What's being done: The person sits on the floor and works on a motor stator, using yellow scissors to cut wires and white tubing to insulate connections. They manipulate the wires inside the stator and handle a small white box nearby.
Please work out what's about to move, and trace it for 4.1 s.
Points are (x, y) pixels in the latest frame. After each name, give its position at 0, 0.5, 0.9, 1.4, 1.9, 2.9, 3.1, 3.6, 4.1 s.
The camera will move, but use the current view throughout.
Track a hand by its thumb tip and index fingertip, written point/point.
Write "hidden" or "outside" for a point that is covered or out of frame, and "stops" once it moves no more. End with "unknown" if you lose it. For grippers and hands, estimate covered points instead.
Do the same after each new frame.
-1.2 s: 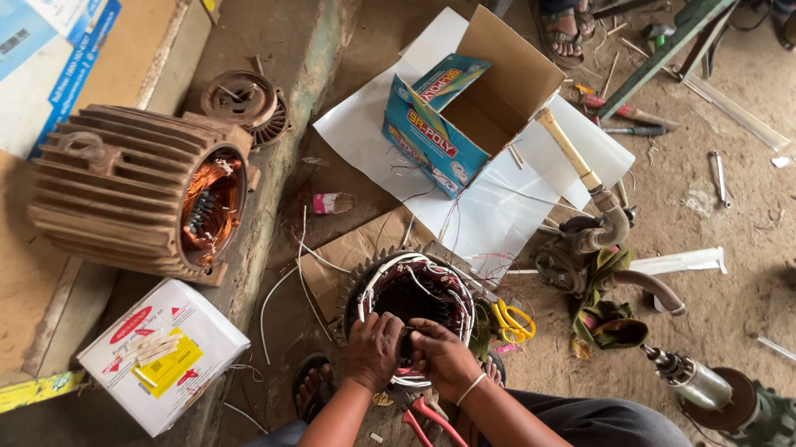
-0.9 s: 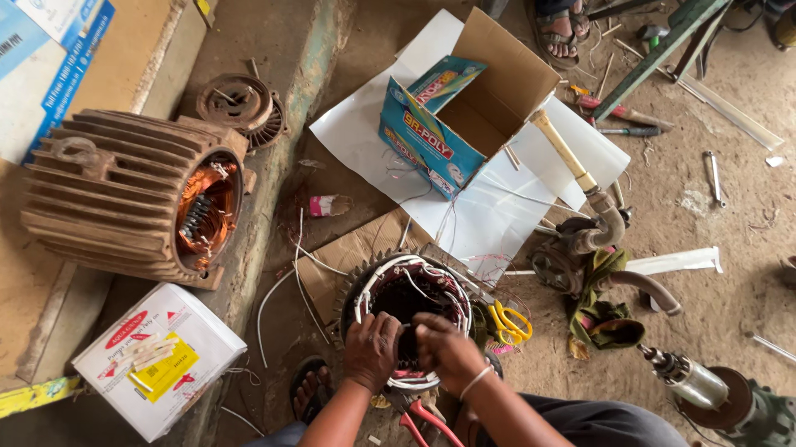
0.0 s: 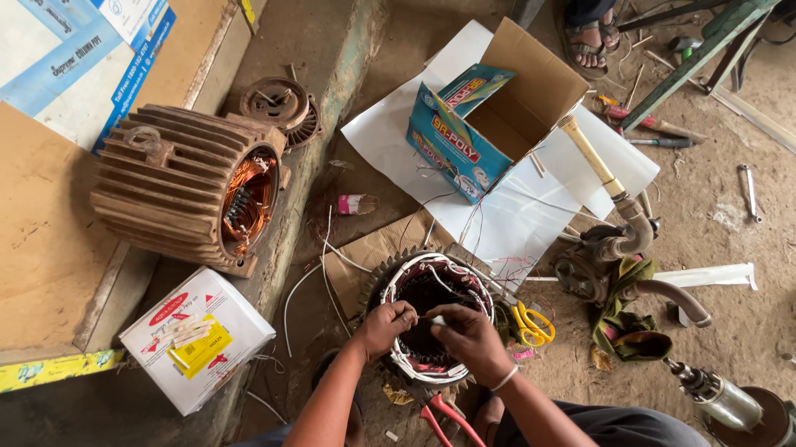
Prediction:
thin copper lead wire: (423, 318) (429, 328) (421, 338) (425, 345) (436, 321) (413, 323) (414, 321) (434, 320) (429, 321)
small white strip: (439, 320) hidden hidden hidden hidden (435, 327) (442, 326) (457, 327) (435, 326)
left hand: (417, 315)/(417, 321) (418, 322)/(418, 324) (420, 331)/(422, 328) (419, 336)/(419, 333) (414, 321)/(418, 325) (409, 313)/(409, 327) (410, 315)/(407, 326) (417, 315)/(419, 319) (430, 318)/(425, 316)
right hand: (433, 331)/(426, 318) (445, 332)/(444, 325) (424, 346)/(439, 342) (428, 362)/(441, 355) (464, 323)/(464, 320) (429, 338)/(422, 324) (438, 340)/(427, 316) (455, 340)/(451, 320) (435, 327)/(433, 313)

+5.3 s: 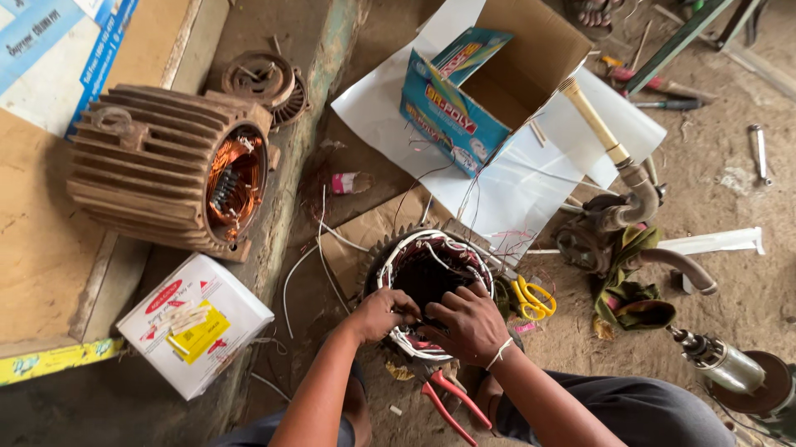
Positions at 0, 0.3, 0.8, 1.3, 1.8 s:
right hand: (425, 332)/(432, 314) (423, 332)/(427, 325) (433, 337)/(432, 312) (431, 344)/(441, 336) (440, 358)/(449, 349)

